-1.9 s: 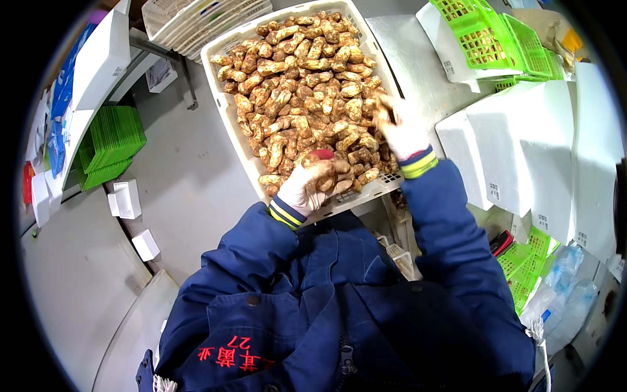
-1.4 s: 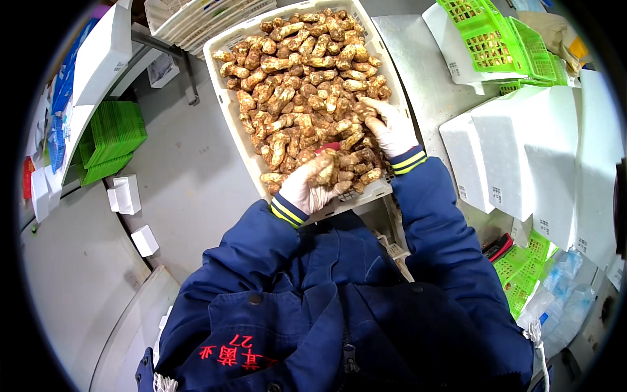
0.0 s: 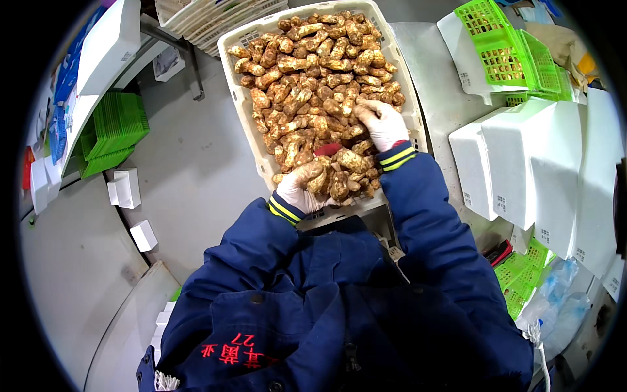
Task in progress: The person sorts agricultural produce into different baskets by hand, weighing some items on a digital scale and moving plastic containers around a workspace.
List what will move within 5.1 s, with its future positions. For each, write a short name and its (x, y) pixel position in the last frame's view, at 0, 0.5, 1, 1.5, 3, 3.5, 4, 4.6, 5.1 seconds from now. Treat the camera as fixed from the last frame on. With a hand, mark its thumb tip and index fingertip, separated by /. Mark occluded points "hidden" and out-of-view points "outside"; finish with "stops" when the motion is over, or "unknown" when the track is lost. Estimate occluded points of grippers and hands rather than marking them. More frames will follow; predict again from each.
small red-handled knife: (328, 150) (326, 157) (296, 143) (298, 143) (288, 149) (288, 147) (278, 149) (276, 149) (253, 161)
bunch of brown mushrooms: (335, 176) (328, 183) (301, 168) (303, 169) (294, 173) (296, 172) (287, 172) (285, 172) (263, 183)
handful of brown mushrooms: hidden hidden hidden hidden hidden hidden (379, 113) (370, 121) (391, 120)
left hand: (313, 162)/(336, 146) (309, 172)/(337, 156) (280, 153)/(314, 142) (278, 152)/(314, 142) (272, 156)/(304, 146) (270, 156)/(302, 145) (262, 158)/(289, 146) (260, 158)/(285, 145) (236, 172)/(261, 157)
right hand: (355, 111)/(358, 104) (377, 118)/(372, 110) (361, 107)/(367, 95) (391, 143)/(392, 142) (340, 66)/(338, 59) (353, 128)/(347, 101) (364, 122)/(359, 96) (373, 114)/(353, 97) (387, 120)/(378, 89)

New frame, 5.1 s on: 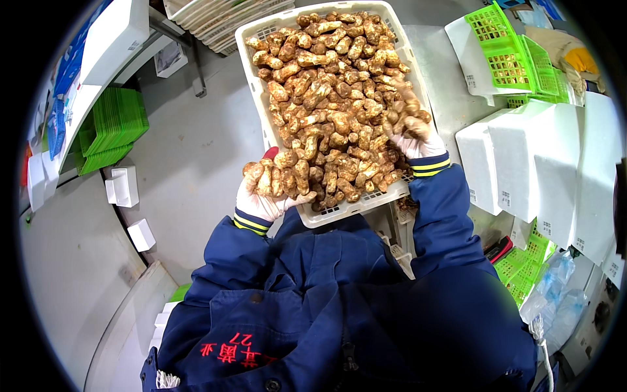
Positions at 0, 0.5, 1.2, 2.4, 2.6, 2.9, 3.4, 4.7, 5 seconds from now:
small red-handled knife: (271, 153) (270, 153) (431, 186) (462, 250) (465, 256) (439, 245) (381, 221) (336, 195) (337, 188)
bunch of brown mushrooms: (280, 175) (277, 176) (414, 204) (513, 287) (513, 287) (513, 287) hidden hidden hidden
handful of brown mushrooms: (408, 118) (364, 122) (449, 214) (507, 293) (507, 296) (507, 296) hidden hidden hidden
small brown mushroom: hidden hidden hidden (494, 296) (469, 274) (468, 244) (477, 236) stops
left hand: (254, 164)/(280, 149) (253, 165)/(278, 150) (420, 187)/(434, 189) (496, 287)/(497, 286) (465, 261)/(464, 260) (455, 243)/(445, 238) (383, 224)/(385, 223) (338, 200)/(343, 199) (333, 195)/(343, 187)
right hand: (408, 117)/(397, 88) (363, 128)/(353, 106) (462, 228)/(460, 203) (509, 296)/(525, 298) (460, 278)/(470, 265) (465, 238)/(471, 232) (427, 215)/(435, 197) (386, 171)/(385, 148) (380, 160)/(379, 145)

